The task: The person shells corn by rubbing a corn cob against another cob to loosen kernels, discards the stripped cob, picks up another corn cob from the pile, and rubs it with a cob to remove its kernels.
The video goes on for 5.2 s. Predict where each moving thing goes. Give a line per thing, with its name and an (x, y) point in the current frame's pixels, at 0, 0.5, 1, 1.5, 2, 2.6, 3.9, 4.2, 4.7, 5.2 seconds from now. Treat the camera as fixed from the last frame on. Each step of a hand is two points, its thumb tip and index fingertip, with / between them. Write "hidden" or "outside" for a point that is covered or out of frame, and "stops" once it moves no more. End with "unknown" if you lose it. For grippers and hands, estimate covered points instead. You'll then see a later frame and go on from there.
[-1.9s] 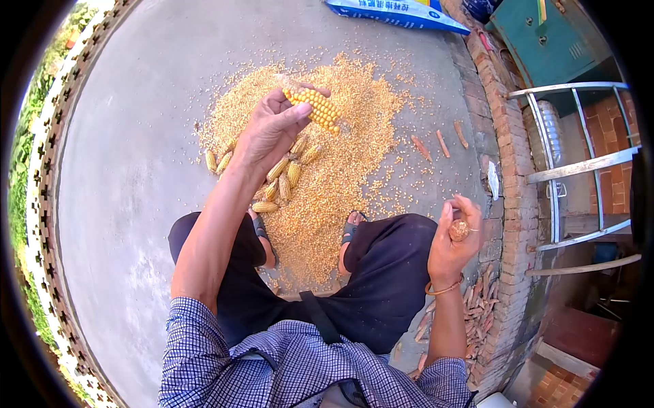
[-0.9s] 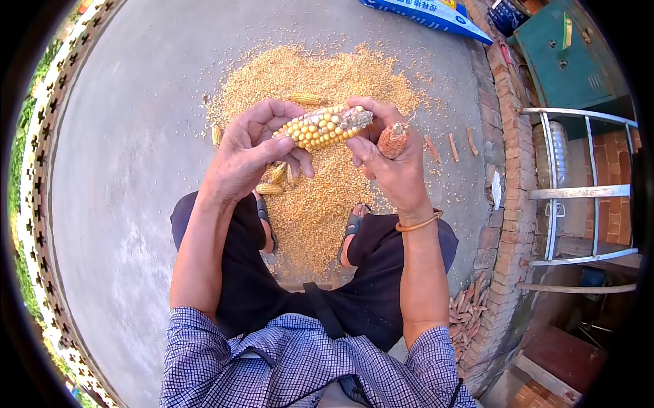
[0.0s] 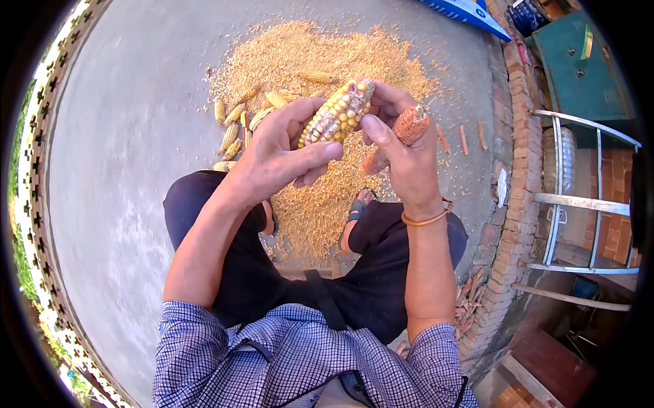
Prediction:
yellow ear of corn: (336, 115) (341, 120) (338, 116) (333, 123) (348, 155) (348, 146) (344, 173) (362, 162) (348, 172) (351, 143)
bare reddish corn cob: (401, 135) (403, 134) (399, 136) (398, 133) (385, 125) (386, 137) (355, 141) (386, 121) (363, 133) (391, 135)
left hand: (343, 147)/(342, 116) (339, 123)/(351, 123) (343, 134)/(343, 114) (344, 147)/(332, 110) (356, 170)/(353, 145) (366, 167)/(359, 148) (367, 190)/(358, 176) (367, 184)/(361, 163) (368, 172)/(360, 149) (361, 166)/(350, 147)
right hand: (364, 119)/(364, 84) (366, 118)/(369, 84) (364, 122)/(362, 90) (374, 111)/(366, 84) (363, 107)/(371, 122) (352, 123)/(352, 117) (348, 144)/(355, 137) (367, 116)/(372, 116) (351, 126)/(366, 126) (363, 114)/(362, 115)

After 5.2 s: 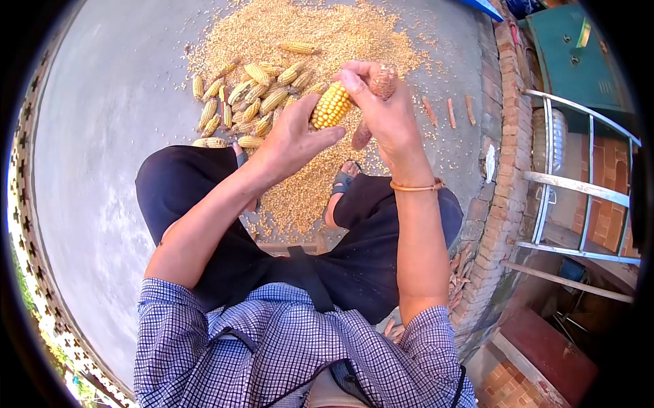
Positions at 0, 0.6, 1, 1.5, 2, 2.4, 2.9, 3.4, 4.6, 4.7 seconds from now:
yellow ear of corn: (331, 106) (345, 108) (340, 111) (336, 97) (346, 105) (352, 100) (340, 93) (346, 96) (346, 103) (342, 103)
bare reddish corn cob: (376, 97) (391, 87) (377, 94) (369, 104) (394, 89) (404, 80) (387, 84) (395, 70) (391, 85) (392, 79)
left hand: (343, 131)/(330, 111) (355, 145)/(351, 125) (328, 135)/(326, 105) (330, 125)/(323, 100) (331, 133)/(327, 102) (346, 126)/(340, 90) (351, 121)/(345, 119) (362, 126)/(359, 115) (327, 124)/(323, 111) (345, 125)/(339, 103)
right hand: (345, 73)/(344, 77) (364, 56)/(360, 69) (348, 66)/(346, 70) (370, 54)/(350, 61) (369, 57)/(355, 68) (379, 49)/(363, 64) (367, 49)/(354, 55) (367, 42)/(355, 54) (369, 58)/(355, 64) (369, 53)/(355, 67)

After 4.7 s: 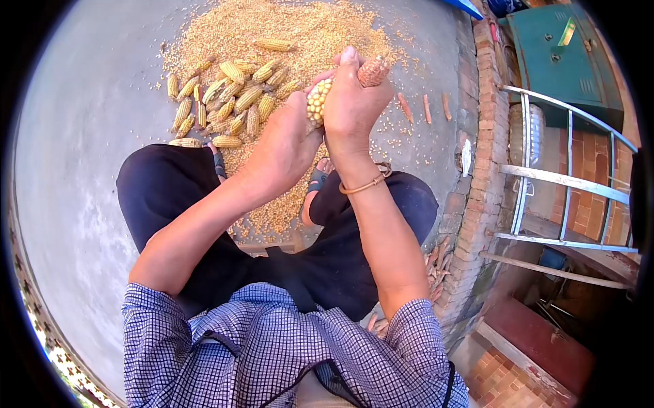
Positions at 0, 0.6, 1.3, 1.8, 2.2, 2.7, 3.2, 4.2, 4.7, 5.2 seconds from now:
yellow ear of corn: (319, 100) (318, 99) (311, 91) (304, 93) (307, 113) (301, 109) (296, 104) (310, 103) (313, 96) (300, 86)
bare reddish corn cob: (370, 75) (362, 81) (355, 90) (360, 87) (339, 75) (333, 85) (328, 84) (352, 72) (340, 98) (345, 91)
left hand: (322, 122)/(315, 100) (295, 124)/(295, 109) (321, 121)/(313, 114) (318, 122)/(315, 116) (317, 137)/(315, 115) (306, 133)/(305, 112) (308, 123)/(298, 108) (307, 132)/(298, 120) (293, 120)/(286, 106) (315, 117)/(311, 100)
right hand: (347, 49)/(333, 63) (336, 53)/(328, 60) (351, 43)/(332, 52) (313, 62)/(328, 43) (317, 58)/(319, 68) (308, 63)/(316, 71) (295, 66)/(315, 51) (330, 53)/(328, 63) (335, 48)/(324, 56) (345, 42)/(327, 50)

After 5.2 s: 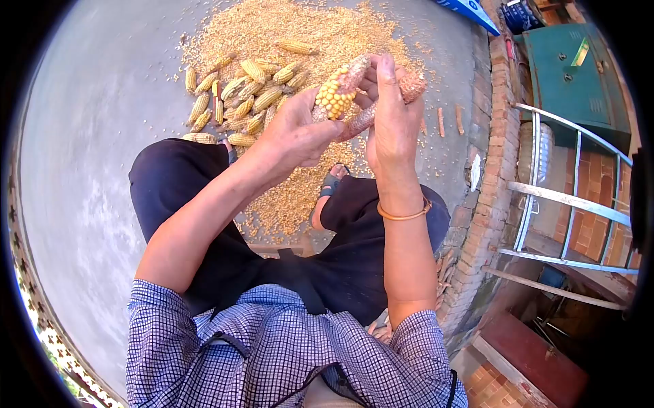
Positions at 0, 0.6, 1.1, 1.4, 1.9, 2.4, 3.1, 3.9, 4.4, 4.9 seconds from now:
yellow ear of corn: (337, 95) (338, 131) (342, 125) (344, 122) (348, 122) (351, 123) hidden hidden (341, 107) (341, 110)
bare reddish corn cob: (380, 104) (363, 92) (338, 113) (382, 97) (346, 91) (396, 106) (334, 111) (359, 98) (368, 119) (379, 92)
left hand: (352, 127)/(347, 109) (347, 155)/(347, 140) (347, 155)/(349, 143) (352, 152)/(349, 144) (349, 153)/(353, 137) (362, 158)/(355, 151) (339, 153)/(354, 134) (335, 153)/(338, 139) (330, 135)/(327, 118) (345, 135)/(342, 112)
right hand: (385, 57)/(364, 61) (338, 79)/(356, 92) (314, 105)/(335, 93) (343, 75)/(350, 79) (333, 84)/(351, 88) (367, 85)/(358, 85) (301, 107)/(331, 100) (330, 80)/(343, 90) (361, 68)/(352, 69) (361, 60)/(353, 70)

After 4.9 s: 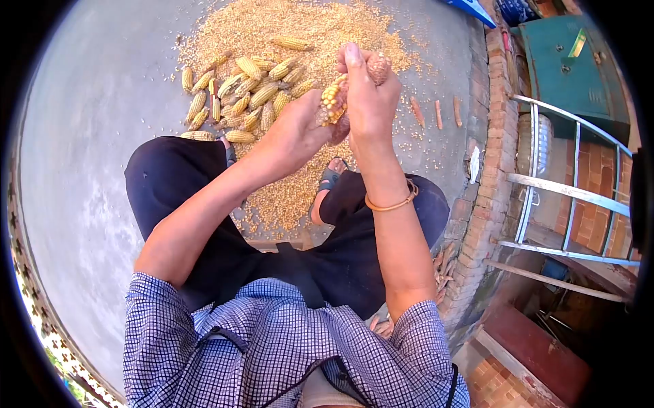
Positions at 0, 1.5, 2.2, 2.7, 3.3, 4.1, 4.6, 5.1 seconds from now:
yellow ear of corn: (333, 100) (332, 102) (330, 94) (327, 109) (326, 110) (350, 99) (351, 107) (355, 109)
bare reddish corn cob: (370, 82) (377, 97) (377, 97) (379, 94) (377, 96) (385, 104) (397, 100) (402, 101)
left hand: (338, 125)/(334, 102) (318, 80)/(322, 109) (330, 90)/(334, 99) (321, 83)/(332, 101) (318, 86)/(332, 100) (328, 104)/(345, 85) (325, 114)/(347, 91) (330, 114)/(347, 101)
right hand: (351, 51)/(344, 60) (351, 68)/(349, 58) (352, 70)/(347, 57) (343, 73)/(343, 68) (339, 72)/(340, 66) (386, 63)/(373, 49) (378, 65)/(370, 60) (380, 66)/(373, 62)

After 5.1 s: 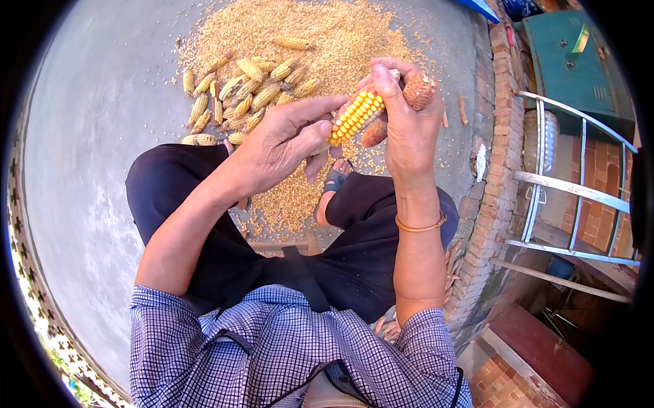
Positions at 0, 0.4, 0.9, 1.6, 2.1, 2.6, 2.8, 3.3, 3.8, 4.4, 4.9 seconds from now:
yellow ear of corn: (356, 115) (354, 118) (336, 118) (334, 123) (337, 113) (318, 130) (314, 145) (328, 118) hidden hidden (331, 110)
bare reddish corn cob: (405, 105) (402, 106) (385, 104) (393, 110) (395, 102) (355, 118) (333, 109) (368, 107) (335, 113) (318, 88) (389, 106)
left hand: (329, 121)/(348, 105) (323, 123)/(348, 105) (339, 99)/(352, 101) (328, 86)/(344, 118) (360, 139)/(349, 119) (328, 145)/(324, 119) (317, 149)/(315, 128) (307, 135)/(309, 118) (309, 141)/(310, 130) (323, 143)/(327, 129) (345, 133)/(340, 115)
right hand: (380, 69)/(374, 64) (382, 68)/(373, 65) (351, 74)/(351, 71) (357, 82)/(357, 79) (371, 69)/(365, 71) (308, 116)/(335, 95) (298, 111)/(330, 103) (345, 59)/(338, 85) (311, 71)/(328, 96) (286, 79)/(313, 99) (383, 56)/(371, 67)

